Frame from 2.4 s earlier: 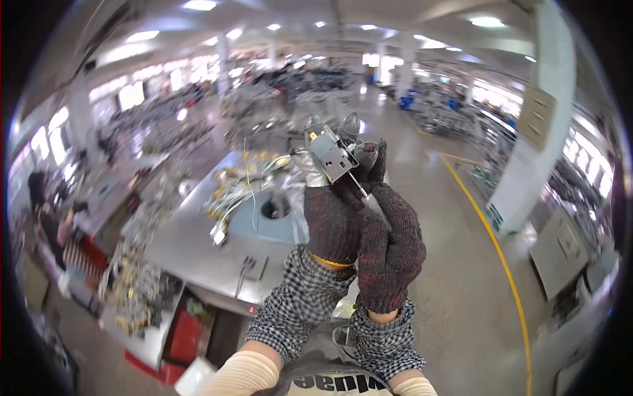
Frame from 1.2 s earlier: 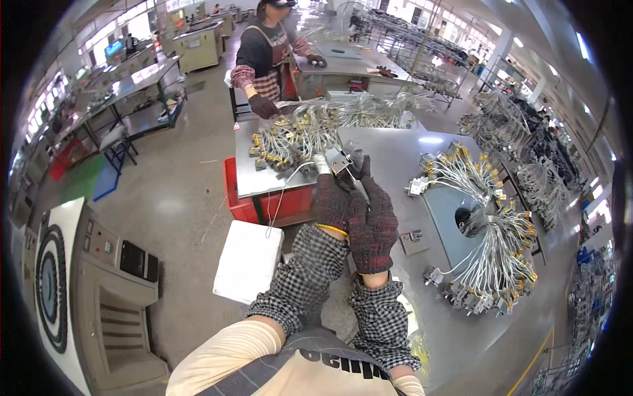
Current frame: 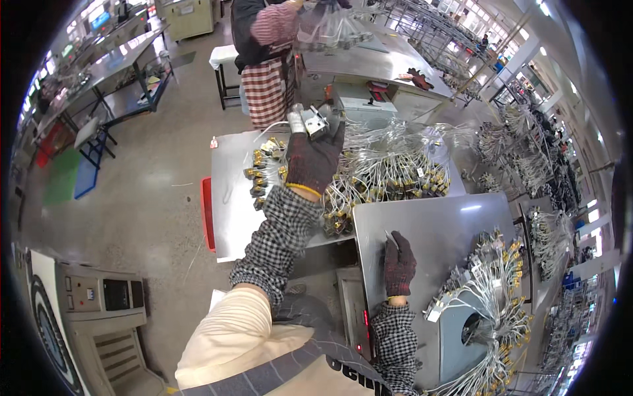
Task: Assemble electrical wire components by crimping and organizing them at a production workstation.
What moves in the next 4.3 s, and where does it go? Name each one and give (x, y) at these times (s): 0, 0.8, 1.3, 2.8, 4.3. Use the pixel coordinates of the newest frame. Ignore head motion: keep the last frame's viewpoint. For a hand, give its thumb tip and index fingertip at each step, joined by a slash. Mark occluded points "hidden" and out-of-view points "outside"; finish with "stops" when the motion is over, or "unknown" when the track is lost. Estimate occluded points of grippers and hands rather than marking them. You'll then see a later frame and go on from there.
metal thermostat with long capillary wire: (315, 123) (301, 76) (313, 78) (293, 74) hidden
small hand screwdriver: (392, 241) (388, 247) (393, 252) (394, 252) (421, 289)
left hand: (293, 119)/(308, 114) (295, 70)/(297, 75) (310, 68)/(304, 74) (294, 70)/(290, 77) (408, 253)/(420, 243)
right hand: (392, 244)/(395, 234) (393, 250)/(395, 241) (394, 256)/(397, 247) (395, 256)/(396, 248) (437, 287)/(421, 279)

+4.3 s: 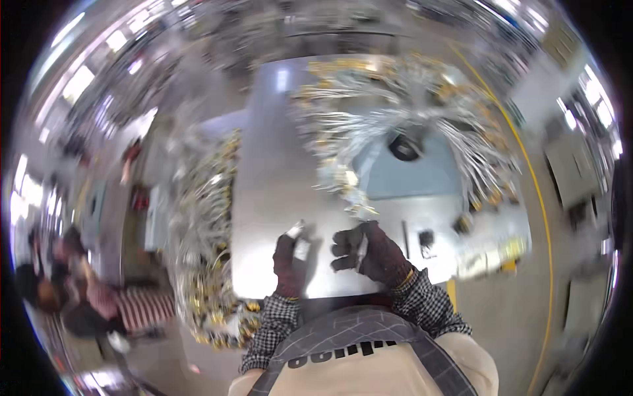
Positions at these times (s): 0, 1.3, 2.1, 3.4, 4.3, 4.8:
left hand: (312, 240)/(300, 227) (294, 183)/(287, 174) (301, 180)/(294, 171) (281, 187)/(266, 184) (265, 197)/(256, 200) (261, 199)/(254, 202)
right hand: (366, 224)/(348, 243) (458, 218)/(458, 223) (463, 206)/(463, 209) (361, 137)/(360, 122) (377, 142)/(371, 139) (402, 132)/(397, 133)

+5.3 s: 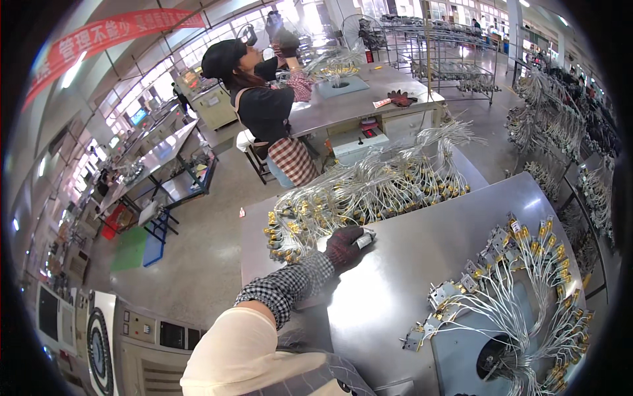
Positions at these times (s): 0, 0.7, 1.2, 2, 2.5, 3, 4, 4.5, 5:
bundle of wired thermostats with yellow tags: (524, 332) (524, 332) (524, 332) (524, 332) (537, 352) (533, 347) (533, 336) stops
left hand: (375, 242)/(368, 238) (369, 242)/(365, 237) (360, 235)/(367, 230) (364, 223)/(370, 215) (503, 363)/(533, 348) (488, 375)/(508, 366) (387, 370)/(405, 376) (419, 384)/(423, 374) (415, 386)/(422, 381)
right hand: outside/(466, 395) outside outside (461, 391)/(477, 389) (518, 377)/(522, 383) (531, 373)/(529, 381) outside outside unknown

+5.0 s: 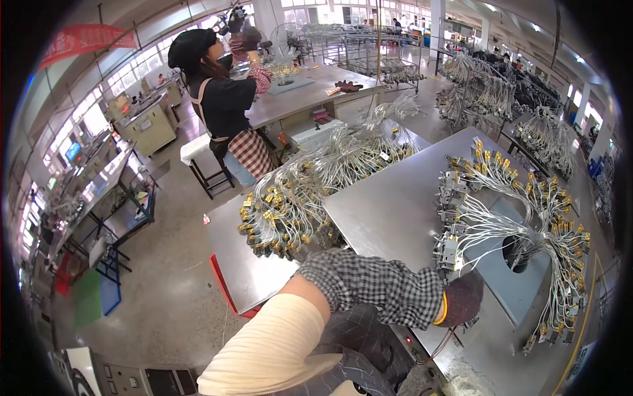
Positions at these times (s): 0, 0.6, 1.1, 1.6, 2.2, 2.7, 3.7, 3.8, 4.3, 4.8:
yellow electric screwdriver: hidden (555, 338) (546, 332) (544, 334) (543, 332) (545, 334) (548, 330) (548, 330) (545, 328) (544, 325)
metal thermostat with white lead: (469, 321) (474, 309) (472, 310) (470, 311) (470, 311) (471, 311) (473, 309) (473, 309) (463, 298) (463, 298)
left hand: (462, 304)/(465, 297) (465, 305)/(484, 295) (458, 319)/(476, 300) (457, 319)/(473, 300) (457, 322)/(473, 301) (456, 313)/(470, 301) (461, 310)/(477, 297) (464, 311)/(479, 297) (382, 219)/(379, 187) (303, 191)/(292, 177)

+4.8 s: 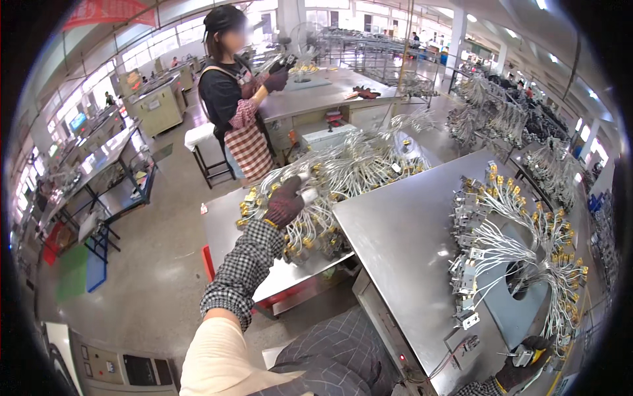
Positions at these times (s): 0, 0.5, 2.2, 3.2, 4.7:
metal thermostat with long capillary wire: hidden hidden (182, 310) (214, 310) (277, 216)
yellow electric screwdriver: (537, 354) (535, 355) (544, 339) hidden hidden
left hand: (318, 192)/(308, 176) (321, 201)/(314, 187) (201, 215)/(204, 205) (219, 309)/(213, 309) (275, 224)/(266, 204)

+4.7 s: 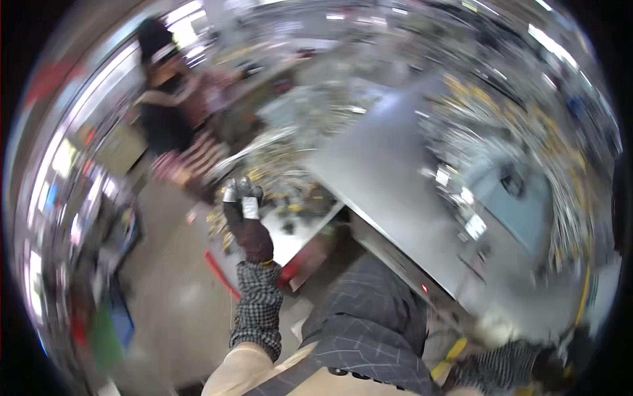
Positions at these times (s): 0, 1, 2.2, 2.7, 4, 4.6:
bundle of wired thermostats with yellow tags: (514, 163) (522, 149) (521, 165) stops
metal thermostat with white lead: (476, 227) (476, 227) (453, 221) (466, 251) (492, 252) (492, 252)
left hand: (247, 199)/(234, 185) (510, 160)/(508, 158) (438, 242)/(462, 226) (453, 270)/(487, 245) (467, 246)/(488, 227) (463, 241)/(474, 230)

